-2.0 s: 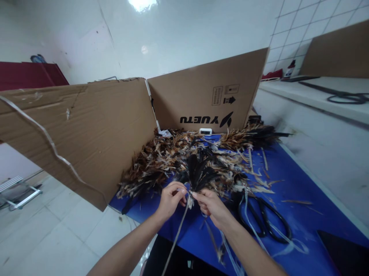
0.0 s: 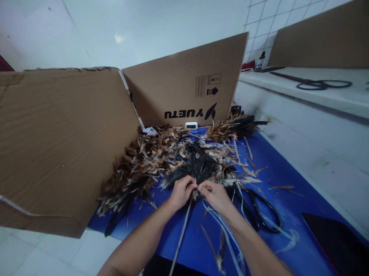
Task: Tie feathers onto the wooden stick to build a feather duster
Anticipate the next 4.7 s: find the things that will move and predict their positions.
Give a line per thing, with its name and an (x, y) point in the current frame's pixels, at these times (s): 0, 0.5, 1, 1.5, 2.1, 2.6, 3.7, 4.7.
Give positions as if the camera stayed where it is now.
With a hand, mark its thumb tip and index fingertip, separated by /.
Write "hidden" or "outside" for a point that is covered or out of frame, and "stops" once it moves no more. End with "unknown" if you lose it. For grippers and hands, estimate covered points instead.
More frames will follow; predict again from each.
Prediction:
translucent plastic string: (219, 222) (221, 222) (226, 232) (227, 229) (229, 229) (230, 231) (230, 235) (232, 236)
left hand: (196, 184)/(196, 187) (197, 187)/(197, 187) (196, 189)/(200, 191) (195, 188)/(197, 190) (194, 187)/(193, 188) (196, 188)/(193, 189) (195, 192)/(199, 194) (193, 192)/(199, 193)
right hand: (200, 187)/(199, 192) (202, 187)/(200, 192) (200, 189)/(199, 194) (202, 188)/(194, 179) (199, 189)/(198, 193) (198, 190)/(198, 195) (202, 187)/(195, 187) (202, 186)/(196, 184)

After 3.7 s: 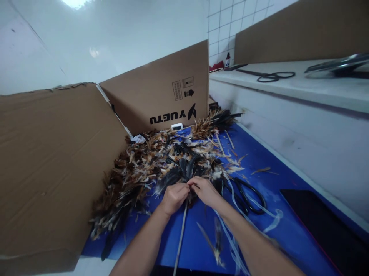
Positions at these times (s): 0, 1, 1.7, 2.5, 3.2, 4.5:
wooden stick with black feathers: (189, 188) (187, 187) (187, 186) (186, 185) (184, 184) (181, 185)
translucent plastic string: (224, 227) (225, 228) (223, 222) (225, 227) (220, 227) (215, 218)
left hand: (187, 192)/(191, 194) (185, 193)/(190, 192) (184, 192)/(189, 191) (179, 186)/(184, 187) (180, 185)/(185, 183) (176, 183)/(179, 185)
right hand: (193, 186)/(187, 187) (192, 185)/(187, 184) (191, 185)/(186, 186) (193, 183)/(191, 184) (190, 183)/(188, 185) (194, 182)/(195, 182)

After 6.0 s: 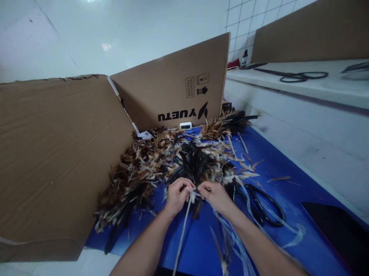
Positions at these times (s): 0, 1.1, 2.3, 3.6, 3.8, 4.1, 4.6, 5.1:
translucent plastic string: (225, 225) (226, 224) (231, 231) (225, 228) stops
right hand: (199, 188)/(201, 196) (198, 189)/(199, 194) (200, 191)/(187, 183) (198, 188)/(193, 190) (197, 188)/(191, 187) (196, 187)/(192, 191) stops

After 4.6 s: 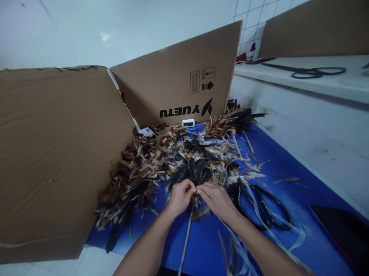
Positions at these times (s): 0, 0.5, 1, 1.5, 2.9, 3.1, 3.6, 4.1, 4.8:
translucent plastic string: (231, 232) (230, 231) (233, 233) (232, 230) (228, 226) stops
left hand: (195, 189)/(196, 192) (198, 188)/(189, 187) (199, 190)/(190, 187) (196, 190)/(201, 189) stops
right hand: (200, 190)/(196, 193) (200, 188)/(197, 192) (201, 188)/(197, 192) (201, 188)/(198, 192) (201, 189)/(199, 193) (199, 188)/(199, 193) (199, 188)/(197, 192) (201, 189)/(200, 193) (201, 190)/(203, 196)

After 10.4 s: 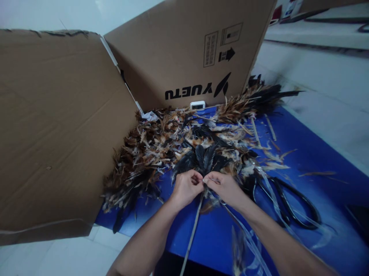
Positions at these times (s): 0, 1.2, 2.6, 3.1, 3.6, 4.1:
wooden stick with black feathers: (205, 182) (206, 184) (206, 183) (203, 179) (200, 178) (199, 178)
translucent plastic string: (239, 222) (242, 223) (248, 228) (246, 226) stops
left hand: (202, 183)/(203, 180) (200, 183)/(201, 179) (206, 183)/(202, 179) (210, 185)/(199, 176) (207, 183)/(197, 176) (206, 182)/(196, 175)
right hand: (206, 180)/(204, 183) (214, 186)/(214, 191) (212, 184)/(210, 187) (211, 181)/(213, 186) (209, 185)/(210, 192) (209, 188)/(212, 200)

